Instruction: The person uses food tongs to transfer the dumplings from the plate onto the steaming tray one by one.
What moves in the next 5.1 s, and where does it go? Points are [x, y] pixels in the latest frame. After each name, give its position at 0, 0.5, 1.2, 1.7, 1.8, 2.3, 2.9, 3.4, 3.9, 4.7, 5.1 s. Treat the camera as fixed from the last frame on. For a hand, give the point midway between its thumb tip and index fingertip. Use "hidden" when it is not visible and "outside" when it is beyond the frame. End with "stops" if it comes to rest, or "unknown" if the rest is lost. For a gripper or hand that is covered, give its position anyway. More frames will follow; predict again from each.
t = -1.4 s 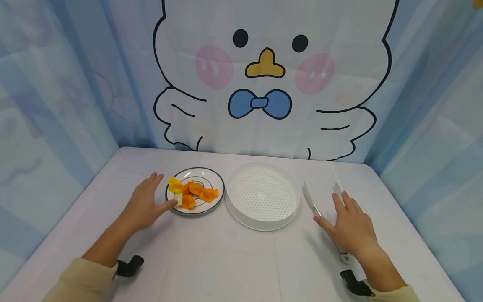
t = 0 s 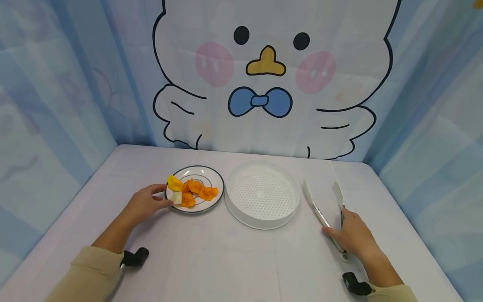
metal food tongs: [330, 214] [330, 214] [329, 213] [329, 212] [329, 212] [332, 208] [330, 201] [323, 199] [311, 195] [290, 196] [278, 199]
right hand: [333, 218] [334, 217] [333, 217] [332, 216] [332, 216] [337, 211] [334, 205] [327, 204] [315, 203] [301, 206] [289, 207]

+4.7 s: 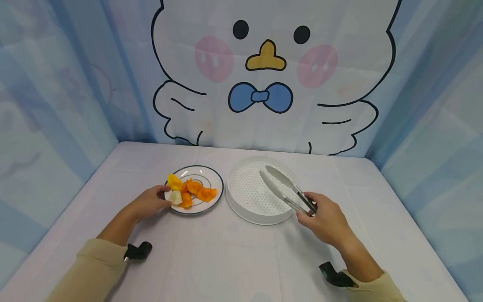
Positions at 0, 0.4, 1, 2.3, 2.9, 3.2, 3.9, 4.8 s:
metal food tongs: [290, 192] [277, 194] [257, 200] [230, 201] [225, 200] [222, 200] [222, 201] [235, 190]
orange dumpling: [208, 195] [208, 195] [208, 195] [208, 195] [208, 195] [208, 195] [204, 194] [211, 180]
right hand: [301, 202] [289, 203] [271, 206] [244, 204] [239, 205] [236, 206] [234, 204] [247, 195]

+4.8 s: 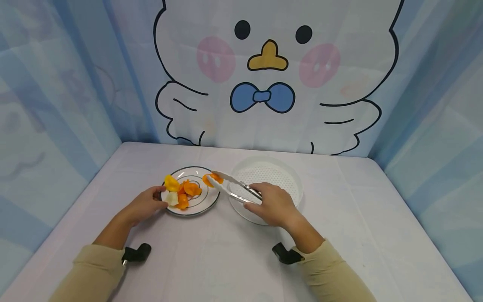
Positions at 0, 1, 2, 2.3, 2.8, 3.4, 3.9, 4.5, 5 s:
metal food tongs: [236, 190] [273, 179] [265, 179] [250, 183] [229, 193] [217, 199] [213, 201] [209, 201] [221, 192]
orange dumpling: [213, 180] [255, 168] [256, 173] stops
orange dumpling: [192, 189] [192, 189] [192, 189] [192, 189] [192, 189] [192, 189] [192, 189] [193, 189] [199, 177]
right hand: [249, 195] [282, 185] [274, 186] [261, 190] [243, 200] [232, 205] [227, 208] [225, 208] [233, 200]

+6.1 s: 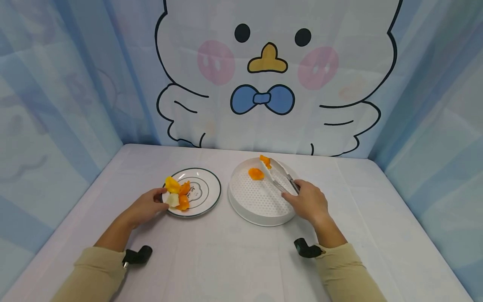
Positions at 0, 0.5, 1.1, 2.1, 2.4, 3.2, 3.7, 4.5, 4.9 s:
metal food tongs: [280, 178] [281, 180] [273, 179] [222, 194] [215, 200] [206, 198] [211, 194] stops
orange dumpling: [185, 189] [185, 189] [185, 189] [185, 189] [185, 189] [185, 189] [185, 189] [185, 189] [193, 183]
right hand: [290, 186] [292, 188] [283, 188] [235, 204] [229, 208] [220, 207] [224, 204] stops

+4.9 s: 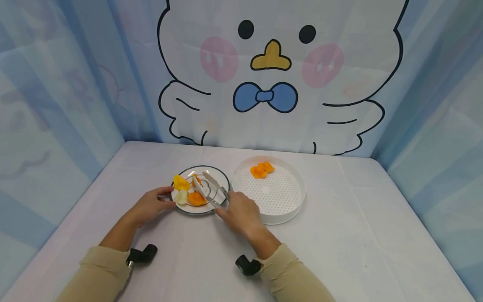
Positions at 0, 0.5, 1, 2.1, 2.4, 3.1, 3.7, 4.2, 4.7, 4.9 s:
metal food tongs: [211, 191] [212, 191] [218, 187] [284, 176] [293, 179] [292, 180] [286, 181] [271, 183] [246, 194] [239, 196]
orange dumpling: [197, 181] [195, 180] [198, 174] [262, 160] [271, 164] [278, 171] stops
right hand: [224, 201] [222, 203] [228, 196] [291, 185] [300, 187] [303, 189] [299, 190] [283, 191] [261, 198] [253, 200]

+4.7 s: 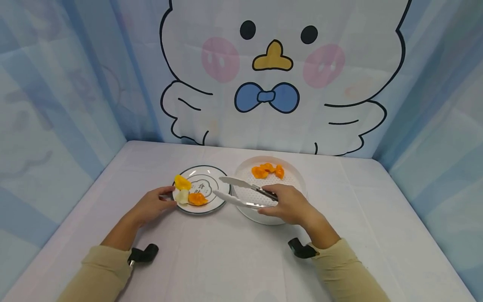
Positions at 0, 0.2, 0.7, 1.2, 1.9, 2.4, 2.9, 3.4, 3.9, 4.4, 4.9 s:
metal food tongs: [248, 194] [240, 197] [226, 200] [222, 201] [234, 189] [262, 181] [270, 182] [265, 180] [235, 194] [216, 201] [208, 203]
orange dumpling: [198, 199] [198, 199] [198, 199] [198, 198] [208, 180] [237, 169] [249, 173] [248, 178] stops
right hand: [262, 199] [254, 200] [241, 203] [236, 203] [249, 194] [274, 188] [281, 189] [276, 188] [249, 199] [232, 205] [226, 207]

